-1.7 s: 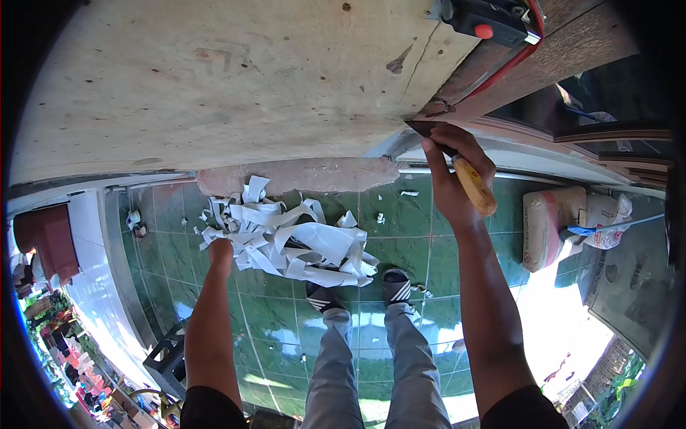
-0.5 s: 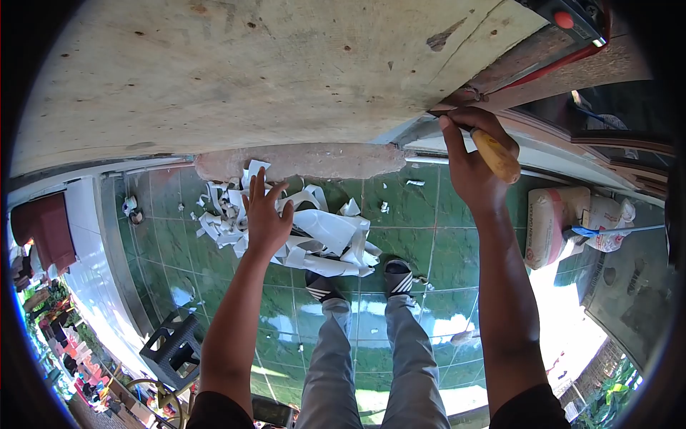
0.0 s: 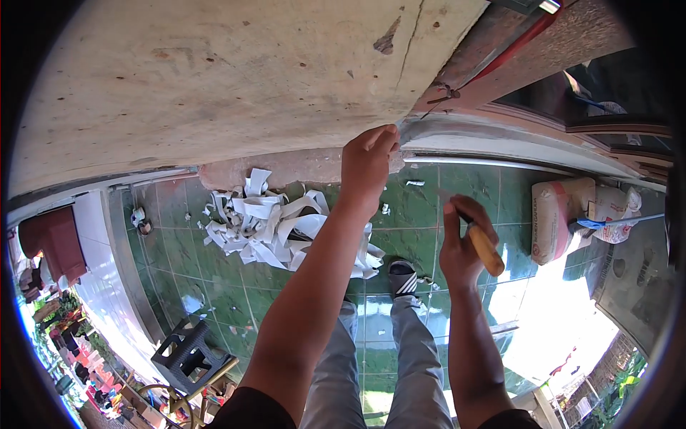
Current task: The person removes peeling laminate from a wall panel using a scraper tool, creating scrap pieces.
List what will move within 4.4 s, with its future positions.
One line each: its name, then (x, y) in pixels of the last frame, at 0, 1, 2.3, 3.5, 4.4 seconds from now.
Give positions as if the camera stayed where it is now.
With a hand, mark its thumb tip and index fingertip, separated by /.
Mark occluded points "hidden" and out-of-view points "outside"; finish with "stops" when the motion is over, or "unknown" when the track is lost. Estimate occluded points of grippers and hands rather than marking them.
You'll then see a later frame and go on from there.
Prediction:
scraper with yellow wooden handle: (477, 238) (433, 382) (437, 384) (415, 391) (410, 390)
long white laminate strip: (404, 133) (402, 154) (393, 171) (385, 206) (374, 250)
left hand: (398, 132)/(397, 133) (413, 188)/(411, 190) (401, 217)/(379, 201) (379, 230)/(379, 234) (348, 191)/(342, 191)
right hand: (445, 207)/(455, 205) (423, 371)/(428, 369) (427, 372)/(432, 370) (408, 379)/(409, 372) (402, 379)/(404, 372)

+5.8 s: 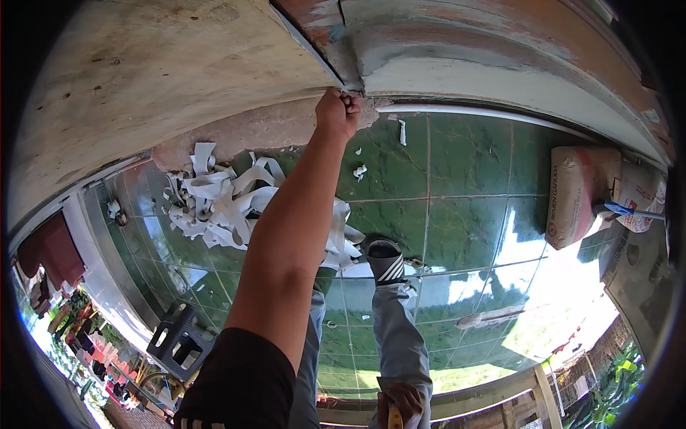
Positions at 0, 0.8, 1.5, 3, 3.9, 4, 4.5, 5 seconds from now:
scraper with yellow wooden handle: (392, 412) (392, 413) (381, 380) (290, 130) hidden hidden hidden hidden
thin laminate sliver: (343, 88) (373, 219) hidden hidden hidden hidden hidden hidden
left hand: (338, 92)/(344, 93) (355, 235)/(350, 233) (203, 297)/(186, 270) (234, 339)/(229, 327) unknown
right hand: (386, 396)/(388, 392) (384, 395)/(387, 390) (369, 364)/(373, 361) (272, 77)/(280, 58) unknown

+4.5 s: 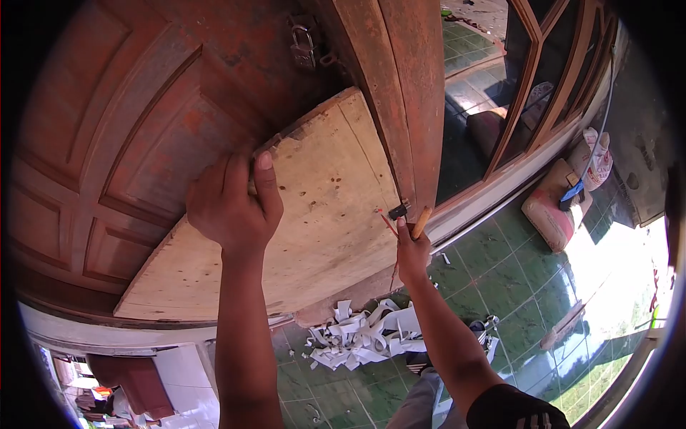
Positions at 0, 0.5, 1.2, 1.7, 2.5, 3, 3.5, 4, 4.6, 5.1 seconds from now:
scraper with yellow wooden handle: (419, 225) (415, 234) (456, 306) (443, 276) (434, 264) (436, 265) (428, 271) (432, 262) (483, 297) (432, 273)
large plywood panel: (300, 220) (303, 217) (318, 277) (287, 265) (234, 282) (235, 273) (252, 279) (256, 284) (261, 296) (269, 298)
narrow white laminate strip: hidden hidden hidden hidden hidden hidden hidden hidden (463, 313) (460, 285)
left hand: (260, 152)/(253, 145) (267, 153)/(254, 155) (301, 338)/(277, 288) (235, 269)/(254, 280) (181, 293)/(150, 265) (200, 290)/(166, 258) (189, 293)/(147, 266) (130, 302)/(106, 268) (114, 309)/(89, 281) (136, 302)/(104, 289)
right hand: (401, 221)/(399, 229) (399, 227)/(396, 236) (444, 302)/(437, 302) (434, 284)/(437, 278) (425, 272)/(422, 272) (425, 274)/(422, 271) (423, 279)/(429, 272) (426, 269)/(427, 270) (475, 300)/(476, 301) (429, 286)/(433, 275)

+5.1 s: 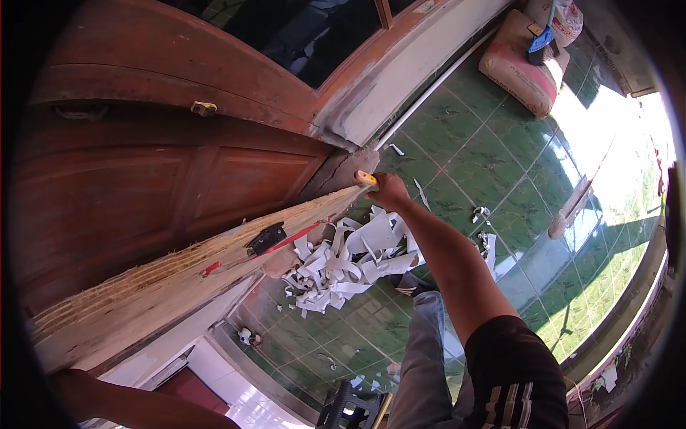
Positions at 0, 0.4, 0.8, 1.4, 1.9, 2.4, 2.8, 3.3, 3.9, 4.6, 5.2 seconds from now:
scraper with yellow wooden handle: (367, 178) (364, 179) (364, 176) (368, 175) (367, 177) (372, 170) (420, 165) (394, 168) (367, 179) (460, 212) (536, 312)
large plywood panel: (188, 281) (215, 280) (223, 274) (223, 280) (233, 279) (231, 290) (244, 291) (243, 286) hidden hidden outside
right hand: (367, 196)/(370, 180) (364, 193)/(365, 181) (364, 185)/(362, 176) (362, 189)/(362, 182) (363, 182)/(364, 180) (373, 179)/(373, 177) (421, 176)/(423, 173) (392, 178)/(391, 174) (360, 184)/(361, 182) (459, 221)/(456, 219) (527, 324)/(528, 328)

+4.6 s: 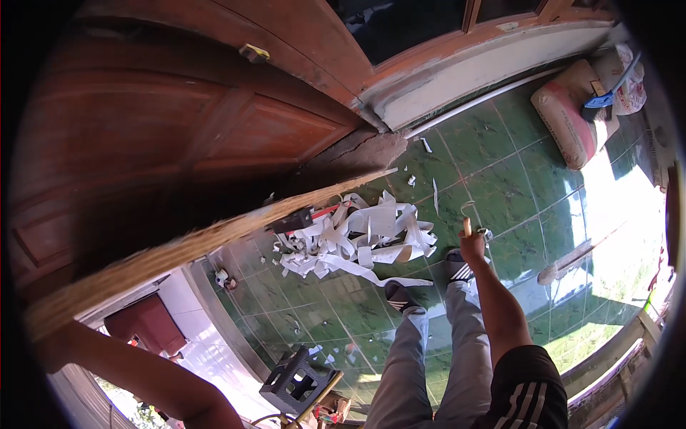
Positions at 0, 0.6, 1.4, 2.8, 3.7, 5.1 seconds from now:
scraper with yellow wooden handle: (467, 228) (502, 348) (526, 353) (449, 377) (283, 378) (143, 399)
large plywood panel: hidden (98, 406) outside outside (168, 419) (161, 413)
right hand: (464, 237)/(461, 234) (490, 355)/(490, 360) (516, 365)/(515, 362) (451, 387)/(459, 383) (287, 387)/(294, 378) (143, 399)/(138, 398)

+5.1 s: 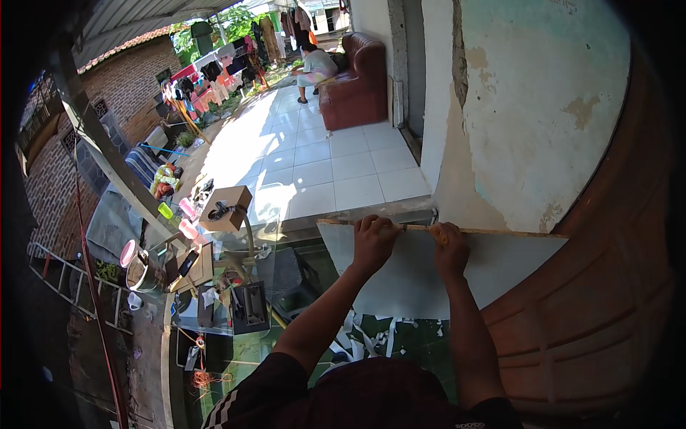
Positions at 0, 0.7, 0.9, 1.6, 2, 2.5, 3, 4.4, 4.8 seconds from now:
scraper with yellow wooden handle: (438, 234) (441, 232) (441, 231) (450, 246) (455, 270) (423, 332) (429, 331) outside outside
large plywood panel: (423, 273) (422, 267) (417, 268) (400, 278) (401, 302) (402, 363) (406, 368) (452, 332) (458, 374)
left hand: (394, 234)/(400, 228) (397, 240)/(395, 245) (403, 229)/(404, 241) (392, 323)/(387, 325) (368, 343)/(374, 342) (359, 352)/(364, 346) (357, 362)/(359, 342) (356, 323)/(355, 309) (364, 382)/(370, 368)
right hand: (439, 235)/(441, 225) (440, 234)/(441, 222) (438, 232)/(442, 222) (439, 243)/(446, 235) (445, 269)/(453, 259) (405, 331)/(409, 331) (407, 331)/(408, 327) outside outside

